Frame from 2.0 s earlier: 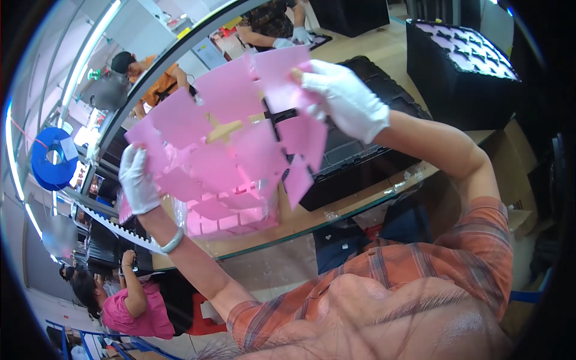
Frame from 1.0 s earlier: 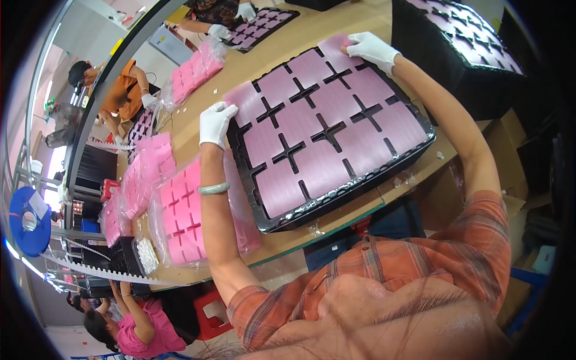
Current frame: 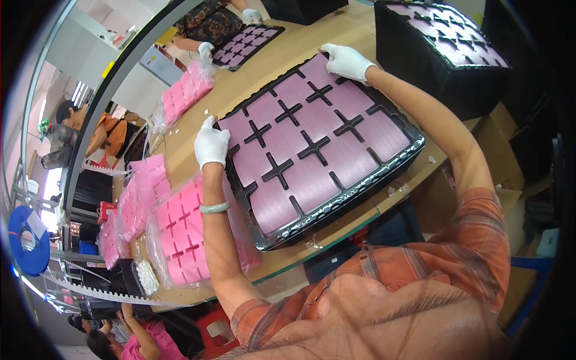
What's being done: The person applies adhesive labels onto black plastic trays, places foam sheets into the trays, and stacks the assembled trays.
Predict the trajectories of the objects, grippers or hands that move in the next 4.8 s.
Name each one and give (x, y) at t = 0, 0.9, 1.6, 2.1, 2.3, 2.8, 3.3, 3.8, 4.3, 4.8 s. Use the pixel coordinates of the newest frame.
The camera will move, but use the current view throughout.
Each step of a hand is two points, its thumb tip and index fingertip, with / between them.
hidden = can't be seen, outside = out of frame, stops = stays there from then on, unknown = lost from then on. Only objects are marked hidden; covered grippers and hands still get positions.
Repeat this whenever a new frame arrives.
pink slotted foam sheet: (304, 133) (302, 135) (302, 135) (302, 135) (302, 135) (302, 135) (311, 133) (311, 98) (465, 41) (481, 51)
black plastic tray: (306, 135) (306, 135) (306, 135) (306, 135) (306, 135) (306, 135) (310, 137) (311, 103) (462, 43) (478, 53)
left hand: (224, 133)/(215, 119) (209, 132)/(210, 128) (234, 137)/(229, 134) (292, 215)/(277, 198) (287, 240)/(270, 222) (265, 235)/(257, 219) (252, 243)/(246, 230) (249, 244)/(231, 215) (427, 68)/(425, 65) (448, 65)/(443, 65)
right hand: (333, 67)/(322, 52) (319, 67)/(324, 69) (325, 78)/(324, 74) (389, 148)/(381, 135) (399, 157)/(391, 138) (406, 150)/(398, 133) (427, 133)/(418, 128) (459, 127)/(447, 111) (508, 68)/(507, 71) (513, 68)/(510, 70)

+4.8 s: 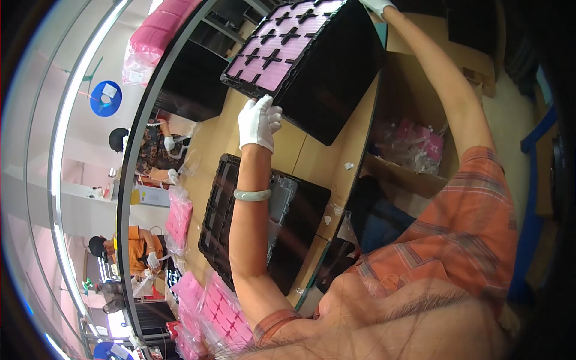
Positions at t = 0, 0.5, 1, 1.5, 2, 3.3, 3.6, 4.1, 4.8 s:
white label strip: outside outside outside outside outside (232, 341) (226, 344) stops
left hand: (268, 96)/(265, 101) (286, 158)/(277, 142) (301, 347)/(304, 344) (289, 346)/(283, 345) (260, 352)/(263, 349) (262, 310)/(265, 313) (244, 314)/(248, 315) (249, 315)/(251, 316) (242, 315)/(247, 316)
right hand: outside (365, 1)/outside (311, 262)/(324, 260) (294, 322)/(306, 317) (294, 334)/(267, 326) (256, 320)/(251, 320) (233, 280)/(233, 278) (235, 281)/(233, 279) (326, 196)/(322, 192)

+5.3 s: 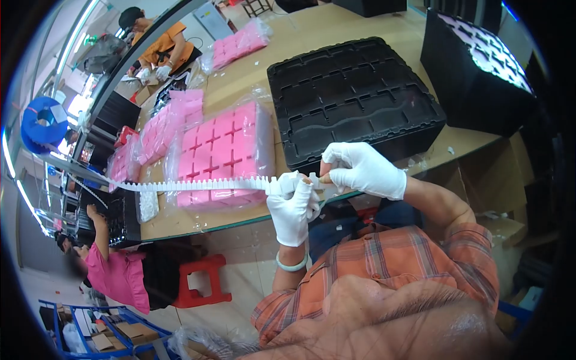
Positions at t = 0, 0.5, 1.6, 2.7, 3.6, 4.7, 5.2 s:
white label strip: (220, 184) (205, 182) (200, 173) (200, 174) (207, 176) (260, 195) (269, 154)
small white adhesive label: (314, 178) (293, 90) (289, 77) (288, 77) hidden hidden hidden
left hand: (306, 175)/(306, 180) (282, 168)/(285, 177) (266, 167)/(267, 173) (268, 172)/(271, 177) (273, 174)/(273, 179) (401, 137)/(399, 145) (394, 112)/(396, 122)
right hand: (331, 181)/(327, 173) (293, 91)/(297, 88) (288, 74)/(289, 70) (287, 75)/(292, 73) (289, 78)/(292, 76) (460, 141)/(453, 128) (408, 114)/(403, 111)

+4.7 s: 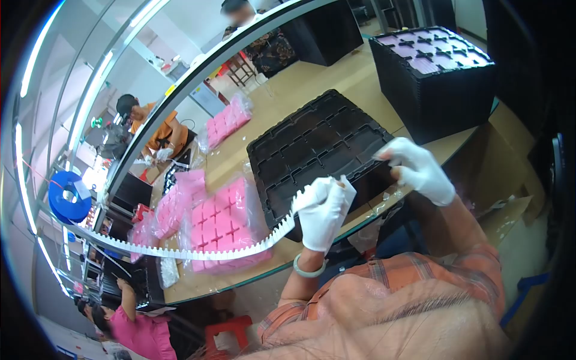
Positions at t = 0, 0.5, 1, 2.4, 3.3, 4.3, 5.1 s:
white label strip: (239, 253) (247, 221) (239, 230) (242, 225) (242, 230) (238, 228) (205, 241)
left hand: (337, 185)/(339, 192) (327, 167)/(332, 174) (316, 179)/(320, 181) (318, 213)/(318, 216) (316, 223)/(317, 225) (306, 212)/(311, 214) (265, 222)/(268, 226)
right hand: (395, 167)/(385, 158) (337, 165)/(336, 163) (346, 172)/(342, 169) (368, 132)/(370, 132) (370, 139)/(371, 137) (326, 219)/(324, 213) (327, 102)/(328, 100)

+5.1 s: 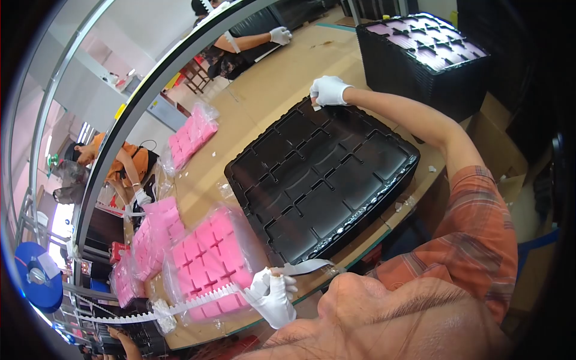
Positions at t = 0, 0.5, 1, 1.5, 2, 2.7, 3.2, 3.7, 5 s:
white label strip: (203, 300) (198, 298) (203, 297) (189, 346) (132, 333) stops
pink slotted foam sheet: (209, 261) (209, 261) (209, 261) (209, 261) (211, 271) (198, 285) (218, 263) (351, 280) (310, 168)
left hand: (275, 271)/(278, 273) (279, 276)/(281, 278) (267, 301)/(262, 298) (216, 319)/(211, 314) (225, 255)/(222, 253) (220, 265)/(216, 261) (172, 241)/(179, 231) (280, 298)/(274, 271) (242, 174)/(240, 180)
right hand: (317, 104)/(316, 101) (317, 102)/(317, 99) (372, 101)/(377, 99) (451, 120)/(449, 125) (384, 176)/(389, 184) (190, 262)/(197, 247) (212, 239)/(211, 240) (386, 203)/(382, 206) (321, 103)/(317, 90)

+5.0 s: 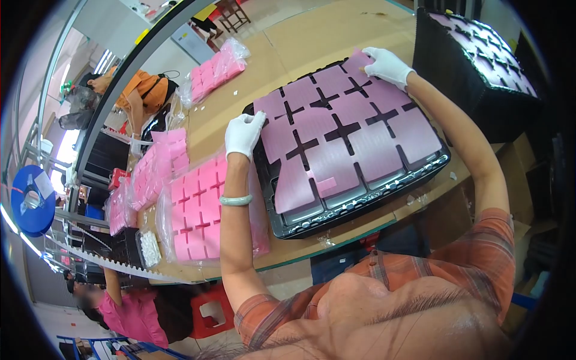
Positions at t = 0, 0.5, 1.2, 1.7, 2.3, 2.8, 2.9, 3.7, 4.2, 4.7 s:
black plastic tray: (340, 137) (340, 137) (340, 137) (340, 137) (340, 137) (340, 137) (340, 137) (340, 137) (340, 137) (356, 141)
left hand: (261, 118)/(258, 125) (260, 128)/(256, 133) (239, 118)/(229, 109) (262, 106)/(263, 104) (257, 126)/(257, 123) (301, 231)/(294, 211) (295, 219)/(287, 199) (272, 225)/(263, 210) (264, 232)/(261, 218) (266, 231)/(262, 208)
right hand: (364, 69)/(362, 55) (363, 71)/(361, 57) (373, 50)/(373, 46) (365, 62)/(364, 65) (382, 85)/(383, 85) (425, 164)/(421, 139) (422, 155)/(420, 131) (354, 186)/(355, 182) (413, 247)/(406, 238) (452, 147)/(443, 147)

